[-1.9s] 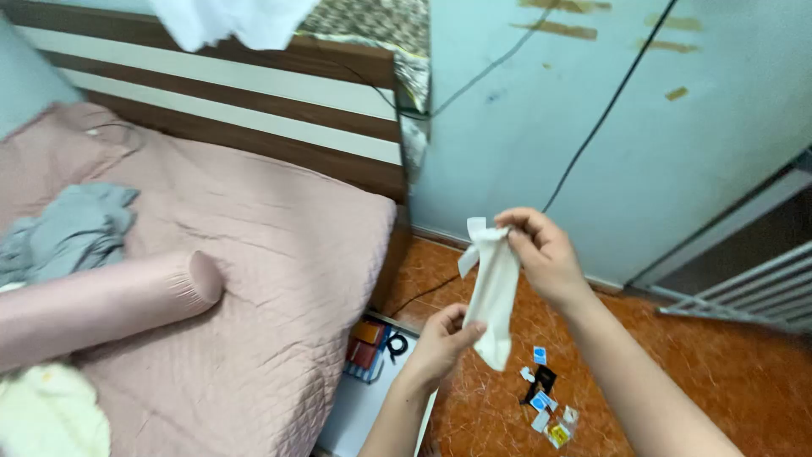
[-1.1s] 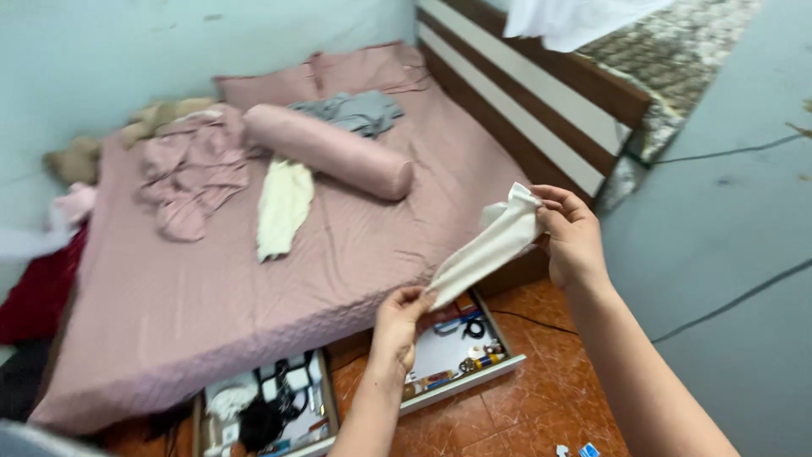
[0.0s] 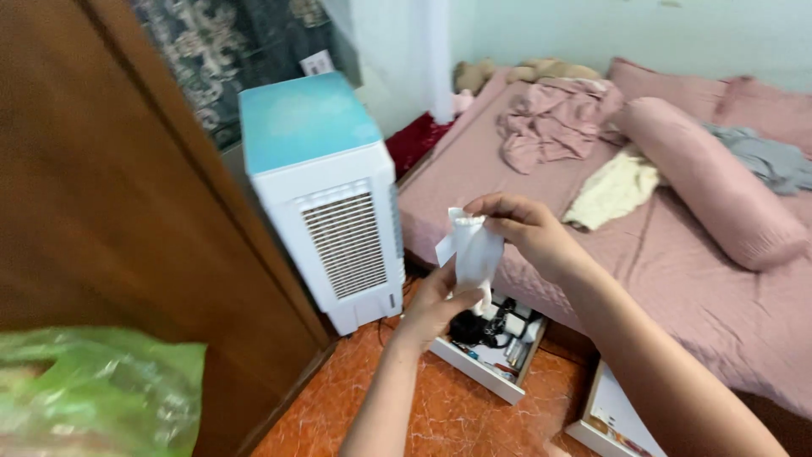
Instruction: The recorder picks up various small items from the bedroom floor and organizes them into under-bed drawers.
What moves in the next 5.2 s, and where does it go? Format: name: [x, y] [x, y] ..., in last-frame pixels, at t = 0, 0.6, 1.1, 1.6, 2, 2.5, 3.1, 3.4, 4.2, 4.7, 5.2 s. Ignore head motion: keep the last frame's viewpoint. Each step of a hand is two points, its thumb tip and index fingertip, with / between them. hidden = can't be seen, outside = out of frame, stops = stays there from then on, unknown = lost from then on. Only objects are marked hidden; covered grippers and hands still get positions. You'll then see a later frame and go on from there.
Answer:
white cloth-like wrapper: [473, 254] [392, 311] [373, 358] [258, 408] outside outside outside outside outside hidden hidden
pink plastic bag: hidden outside outside outside outside outside outside outside outside outside [104, 443]
left hand: [484, 292]/[477, 256] [356, 313]/[382, 293] [363, 358]/[350, 340] [259, 409]/[255, 394] outside outside outside outside outside outside [86, 450]/[75, 445]
right hand: [488, 224]/[470, 213] [427, 324]/[412, 327] [422, 341]/[383, 347] [275, 396]/[248, 374] outside outside outside outside outside outside [129, 448]/[103, 430]

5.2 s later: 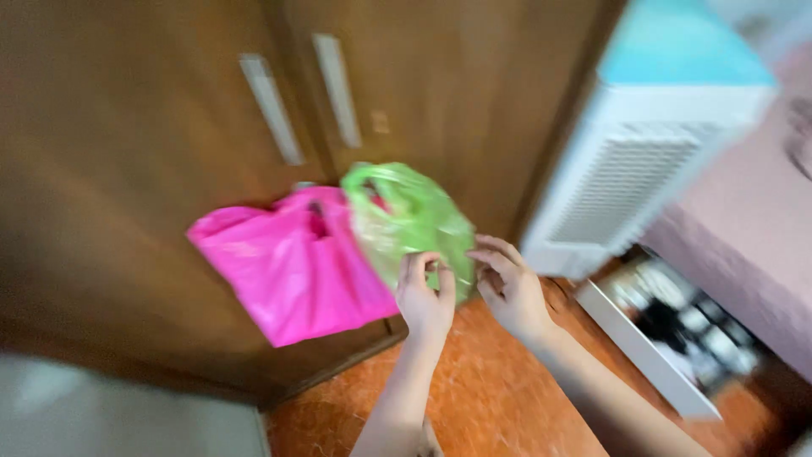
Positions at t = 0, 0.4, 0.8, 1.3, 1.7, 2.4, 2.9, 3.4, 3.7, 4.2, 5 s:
checkered scrunchie: hidden hidden hidden outside outside outside outside outside outside [706, 447] [711, 451]
small green pad: hidden hidden hidden outside outside outside outside outside outside outside [724, 428]
left hand: [444, 267]/[437, 259] [695, 335]/[698, 323] outside outside outside outside outside outside outside/[717, 451] [702, 440]/[697, 434] [705, 444]/[703, 438]
right hand: [485, 280]/[470, 256] [779, 394]/[781, 372] outside outside outside outside outside outside outside outside [726, 430]/[729, 427]

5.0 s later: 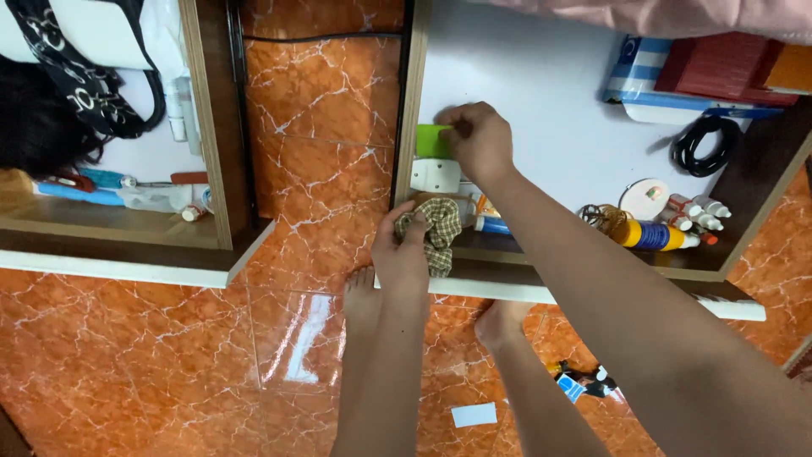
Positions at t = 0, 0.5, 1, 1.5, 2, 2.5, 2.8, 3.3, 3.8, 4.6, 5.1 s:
checkered scrunchie: [434, 228] [450, 214] [519, 259] [488, 204] [485, 99] [489, 182] [470, 117] [420, 84] [422, 72] outside outside
small green pad: [434, 141] [419, 146] stops
left hand: [422, 218]/[415, 205] [450, 223]/[424, 195] [490, 254]/[483, 229] [456, 191]/[455, 179] [432, 182]/[425, 166] [432, 194]/[430, 188] [433, 185]/[436, 173] [423, 164]/[424, 150] [413, 174]/[414, 160] [202, 207]/[223, 176] outside
right hand: [447, 132]/[447, 119] [462, 229]/[444, 219] [584, 255]/[574, 226] [552, 227]/[570, 166] [476, 128]/[495, 76] [499, 206]/[506, 166] [483, 149]/[494, 101] [450, 130]/[444, 62] [461, 123]/[454, 64] [234, 246]/[219, 195] outside

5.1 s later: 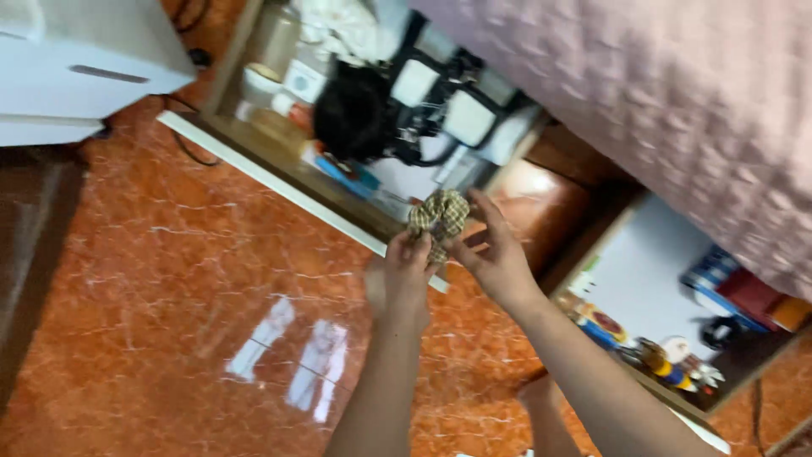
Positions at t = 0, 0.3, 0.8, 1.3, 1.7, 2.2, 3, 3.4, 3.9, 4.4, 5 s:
checkered scrunchie: [439, 220] [430, 156] [445, 86] [449, 86] [446, 96] [310, 100] stops
white paper card: [486, 435] [486, 435] [486, 435] [486, 435] [486, 435] [486, 435] [486, 435] [486, 435] [486, 435] [486, 435] outside
left hand: [422, 236]/[417, 229] [399, 170]/[407, 162] [389, 164]/[391, 159] [405, 134]/[398, 93] [410, 129]/[409, 101] [413, 124]/[400, 111] [512, 286]/[509, 265] [601, 414]/[600, 399] outside outside outside
right hand: [452, 245]/[468, 195] [417, 164]/[410, 143] [426, 108]/[435, 71] [429, 121]/[435, 67] [435, 129]/[445, 77] [434, 140]/[446, 88] [532, 323]/[559, 285] outside/[660, 442] outside outside outside

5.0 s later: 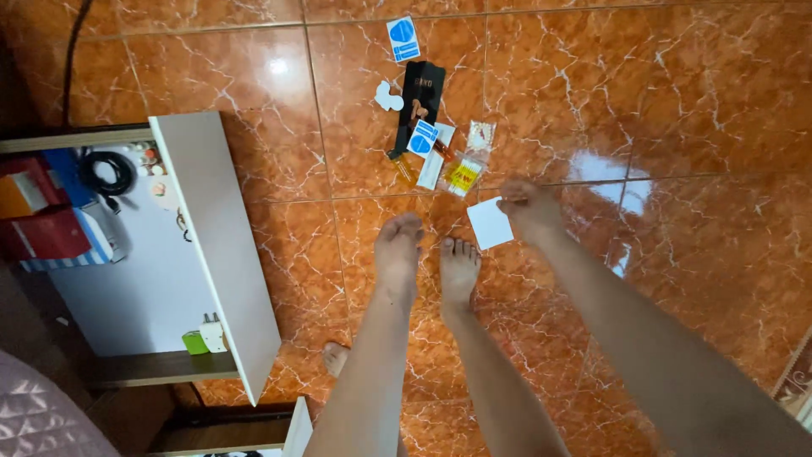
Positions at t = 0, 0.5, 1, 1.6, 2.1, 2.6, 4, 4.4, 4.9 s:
bag of cotton swabs with yellow label: [463, 176] [464, 170] [451, 209] [327, 309] outside outside outside outside hidden
red and green numbered label: hidden hidden hidden hidden [299, 341] [300, 320] hidden hidden [384, 234]
left hand: [413, 222]/[417, 217] [424, 202]/[428, 193] [433, 229]/[430, 219] [285, 363]/[282, 341] outside outside outside outside unknown
right hand: [499, 204]/[505, 188] [480, 169]/[484, 153] [475, 218]/[471, 209] [349, 315]/[351, 302] outside outside [214, 454]/[213, 424] outside unknown

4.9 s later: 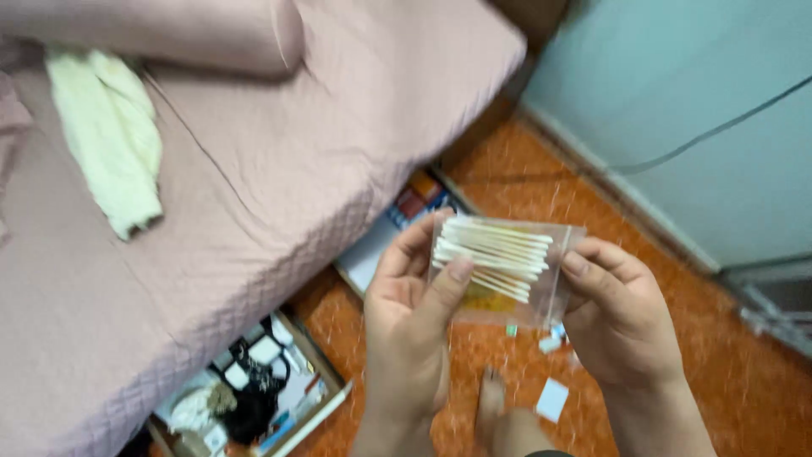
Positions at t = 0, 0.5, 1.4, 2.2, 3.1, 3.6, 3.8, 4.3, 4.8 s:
bag of cotton swabs with yellow label: [502, 270] hidden [214, 398] [456, 254] [370, 328] [317, 353] [295, 348] [268, 354] [242, 340]

